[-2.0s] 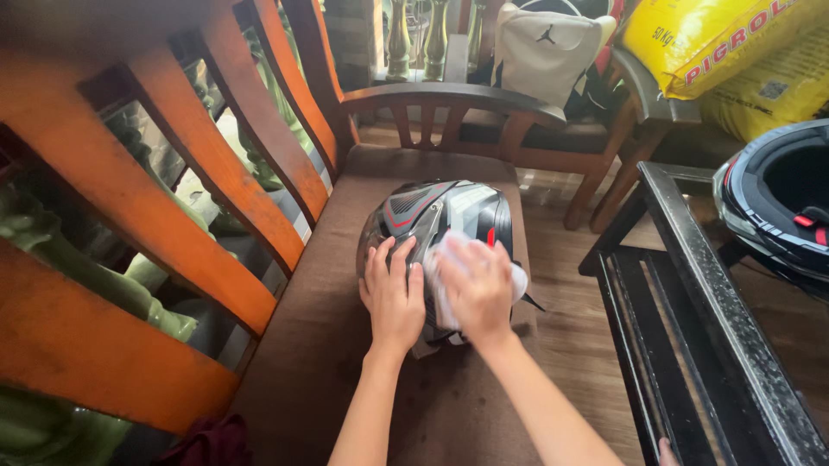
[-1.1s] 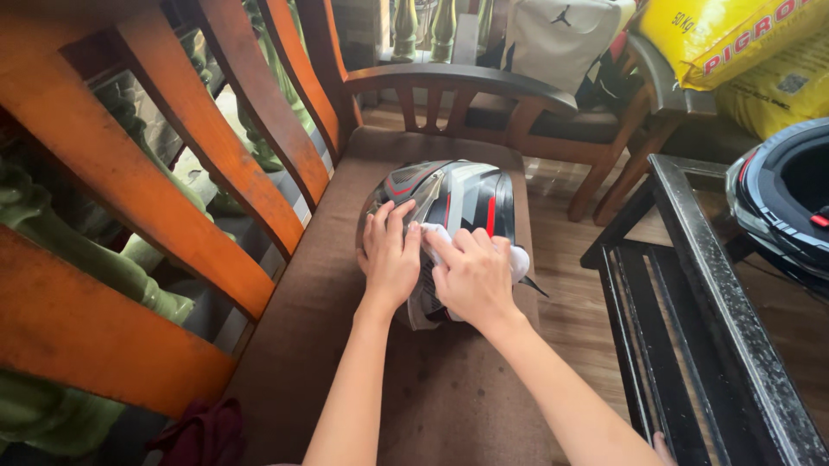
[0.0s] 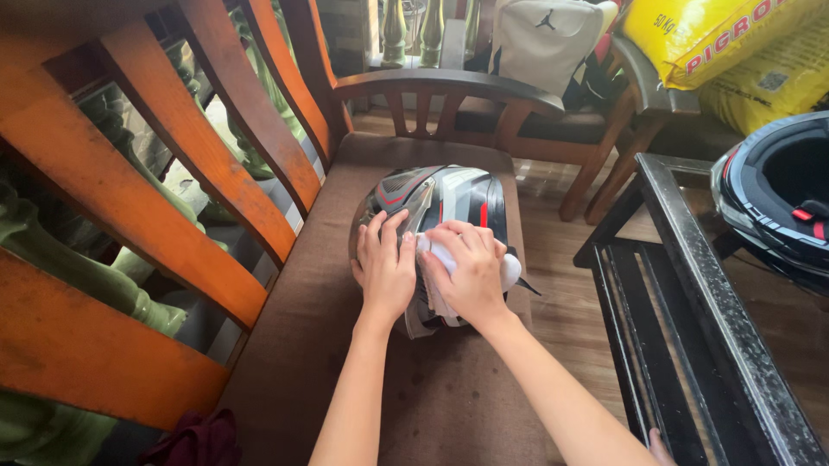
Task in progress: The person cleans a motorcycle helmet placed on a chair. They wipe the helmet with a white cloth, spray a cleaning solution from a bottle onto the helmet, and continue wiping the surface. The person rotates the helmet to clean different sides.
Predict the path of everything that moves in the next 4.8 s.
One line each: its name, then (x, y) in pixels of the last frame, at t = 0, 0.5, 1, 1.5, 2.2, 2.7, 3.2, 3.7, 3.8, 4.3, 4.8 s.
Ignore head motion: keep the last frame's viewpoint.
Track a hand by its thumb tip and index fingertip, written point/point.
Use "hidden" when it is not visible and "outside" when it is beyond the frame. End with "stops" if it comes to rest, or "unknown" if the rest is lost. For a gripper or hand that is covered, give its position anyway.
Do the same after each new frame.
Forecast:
black, grey and red motorcycle helmet with clear visor: (430, 242) (431, 240) (438, 253) (432, 246) (431, 246) (434, 253) (430, 246) (420, 247) (430, 253) (434, 250) (433, 259)
white cloth: (464, 269) (467, 271) (469, 270) (469, 280) (458, 305) (521, 313) (471, 259) (459, 187) (467, 203) (476, 277) (481, 199)
left hand: (410, 239)/(405, 216) (409, 241)/(402, 217) (426, 263)/(418, 237) (408, 249)/(401, 225) (414, 258)/(405, 231) (420, 269)/(412, 240) (416, 274)/(408, 246) (423, 287)/(410, 256) (419, 288)/(409, 258) (418, 297)/(407, 261) (431, 326)/(419, 289)
right hand: (426, 257)/(429, 235) (419, 244)/(420, 238) (437, 233)/(441, 224) (428, 268)/(425, 263) (439, 289)/(449, 285) (547, 266)/(528, 267) (447, 265)/(455, 231) (436, 176)/(437, 156) (441, 205)/(444, 177) (452, 298)/(445, 261) (487, 192)/(503, 192)

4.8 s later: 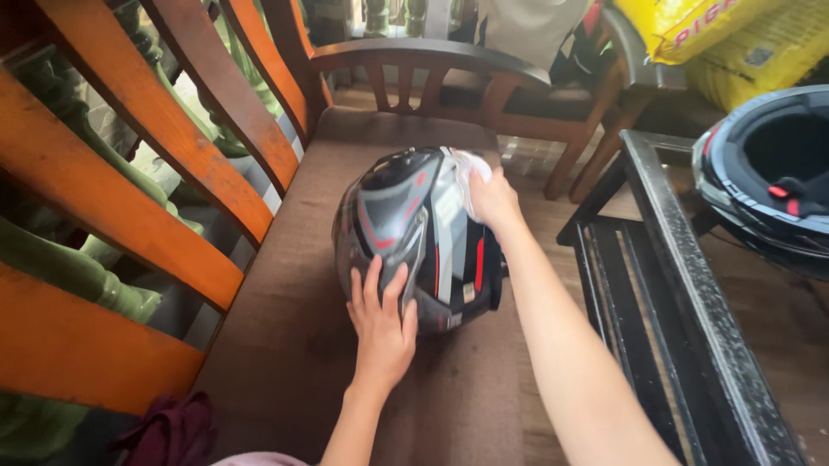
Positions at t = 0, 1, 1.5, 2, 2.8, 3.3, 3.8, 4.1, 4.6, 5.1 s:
black, grey and red motorcycle helmet with clear visor: (417, 239) (457, 303) (448, 302) (448, 292) (447, 280) (436, 283) (439, 274) (434, 276) (427, 274) (417, 267)
white cloth: (469, 179) (550, 335) (514, 195) (442, 221) (482, 277) (462, 201) (473, 311) (483, 231) (488, 246) (494, 265)
left hand: (414, 307)/(403, 270) (457, 224)/(420, 200) (440, 208)/(417, 198) (353, 218)/(356, 192) (364, 203)/(367, 182) (367, 187)/(371, 173) (379, 202)/(373, 196) (393, 203)/(390, 198) (397, 199)/(383, 199) (364, 224)/(346, 217)
right hand: (475, 171)/(491, 172) (546, 341)/(554, 314) (474, 172)/(479, 171) (430, 259)/(417, 235) (451, 289)/(460, 242) (418, 188)/(427, 163) (443, 316)/(464, 269) (475, 227)/(495, 197) (484, 252)/(520, 223) (510, 251)/(501, 251)

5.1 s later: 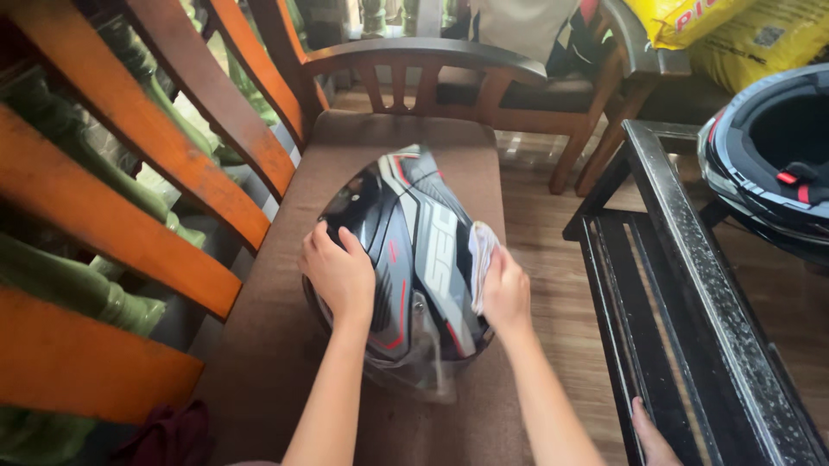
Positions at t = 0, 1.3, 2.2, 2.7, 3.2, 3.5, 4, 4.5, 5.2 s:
black, grey and red motorcycle helmet with clear visor: (402, 269) (400, 359) (384, 301) (399, 292) (398, 293) (399, 273) (416, 272) (416, 264) (432, 264)
white cloth: (482, 263) (598, 309) (407, 271) (411, 231) (404, 298) (436, 206) (403, 313) (380, 207) (414, 301)
left hand: (343, 229)/(325, 222) (454, 338)/(379, 310) (292, 254)/(295, 266) (326, 251)/(309, 295) (321, 252)/(304, 268) (297, 320)/(317, 314) (311, 330)/(336, 318) (322, 320)/(339, 307) (366, 328)/(383, 334)
right hand: (497, 248)/(489, 248) (635, 281)/(605, 261) (377, 276)/(373, 236) (376, 236)/(392, 194) (372, 319)/(370, 272) (409, 196)/(415, 172) (370, 339)/(375, 286) (333, 211)/(344, 179) (387, 318)/(382, 265)

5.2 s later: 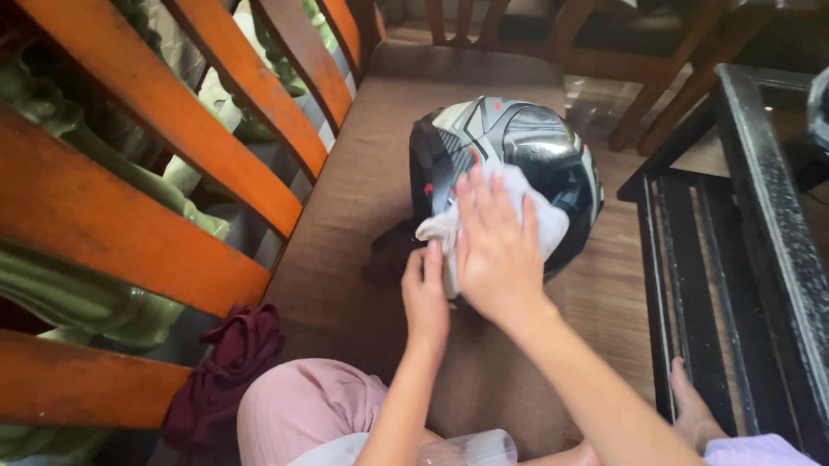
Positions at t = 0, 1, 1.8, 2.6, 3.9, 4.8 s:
black, grey and red motorcycle helmet with clear visor: (503, 194) (489, 211) (489, 214) (475, 208) (407, 244) (428, 238)
white cloth: (492, 220) (478, 259) (513, 164) (587, 226) (494, 236) (403, 175)
left hand: (433, 249)/(445, 259) (405, 256)/(414, 255) (469, 225)/(450, 188) (417, 235)/(391, 218) (331, 309)/(331, 306) (351, 229)/(337, 201)
right hand: (463, 235)/(464, 183) (449, 285)/(444, 236) (505, 138)/(519, 104) (599, 222)/(582, 197) (503, 233)/(528, 196) (347, 212)/(339, 168)

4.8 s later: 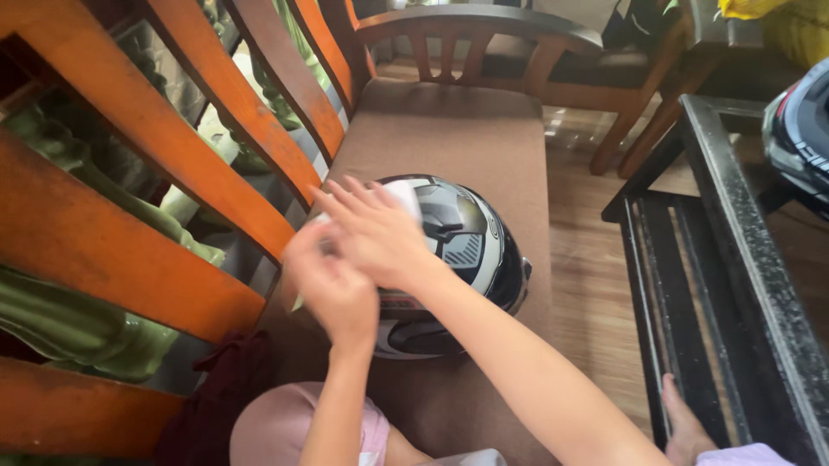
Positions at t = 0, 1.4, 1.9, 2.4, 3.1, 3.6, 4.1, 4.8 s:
white cloth: (389, 207) (394, 206) (321, 242) (415, 262) (502, 308) (375, 273) (344, 252) (326, 223)
left hand: (339, 257)/(326, 232) (385, 177)/(377, 178) (277, 255)/(291, 235) (429, 288)/(426, 243) (528, 326)/(527, 284) (365, 298)/(359, 258) (345, 237)/(320, 204) (327, 200)/(343, 212)
right hand: (336, 241)/(330, 202) (382, 189)/(389, 194) (287, 286)/(294, 233) (428, 309)/(432, 253) (483, 335)/(513, 298) (378, 321)/(374, 268) (380, 258)/(390, 216) (434, 314)/(493, 293)

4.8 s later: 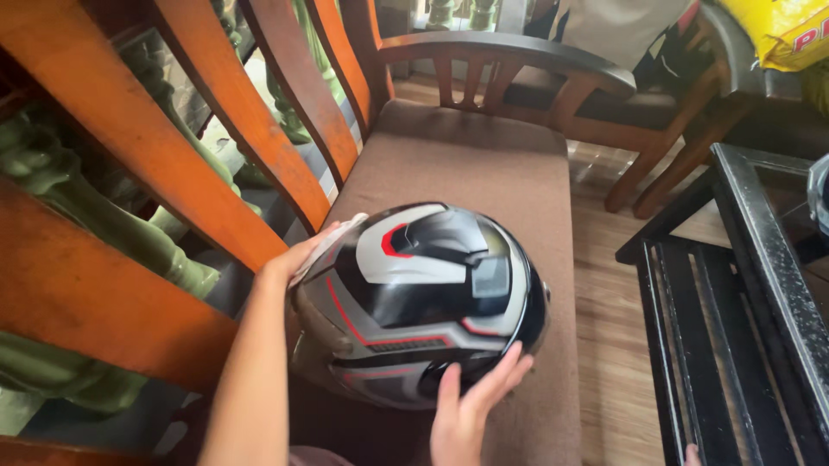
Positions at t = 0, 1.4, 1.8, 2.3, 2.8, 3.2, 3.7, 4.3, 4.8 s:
black, grey and red motorcycle helmet with clear visor: (421, 304) (454, 302) (445, 290) (447, 299) stops
white cloth: (329, 246) (387, 292) (457, 333) (403, 218) (454, 324) (470, 377) (358, 285) (291, 317) (355, 357)
clear spray bottle: hidden hidden hidden hidden (593, 438) outside outside outside outside
left hand: (333, 222)/(348, 234) (394, 267)/(343, 257) (508, 323)/(433, 274) (433, 189)/(384, 164) (517, 348)/(493, 291) (506, 409)/(522, 361) (335, 268)/(351, 246) (247, 313)/(271, 273) (324, 360)/(335, 332)
right hand: (451, 367)/(519, 347) (512, 211)/(498, 206) (541, 313)/(538, 295) (509, 460)/(520, 436) (702, 434)/(646, 416) (604, 402)/(588, 346) (475, 386)/(474, 354) (475, 361)/(468, 340) (455, 359)/(452, 342)

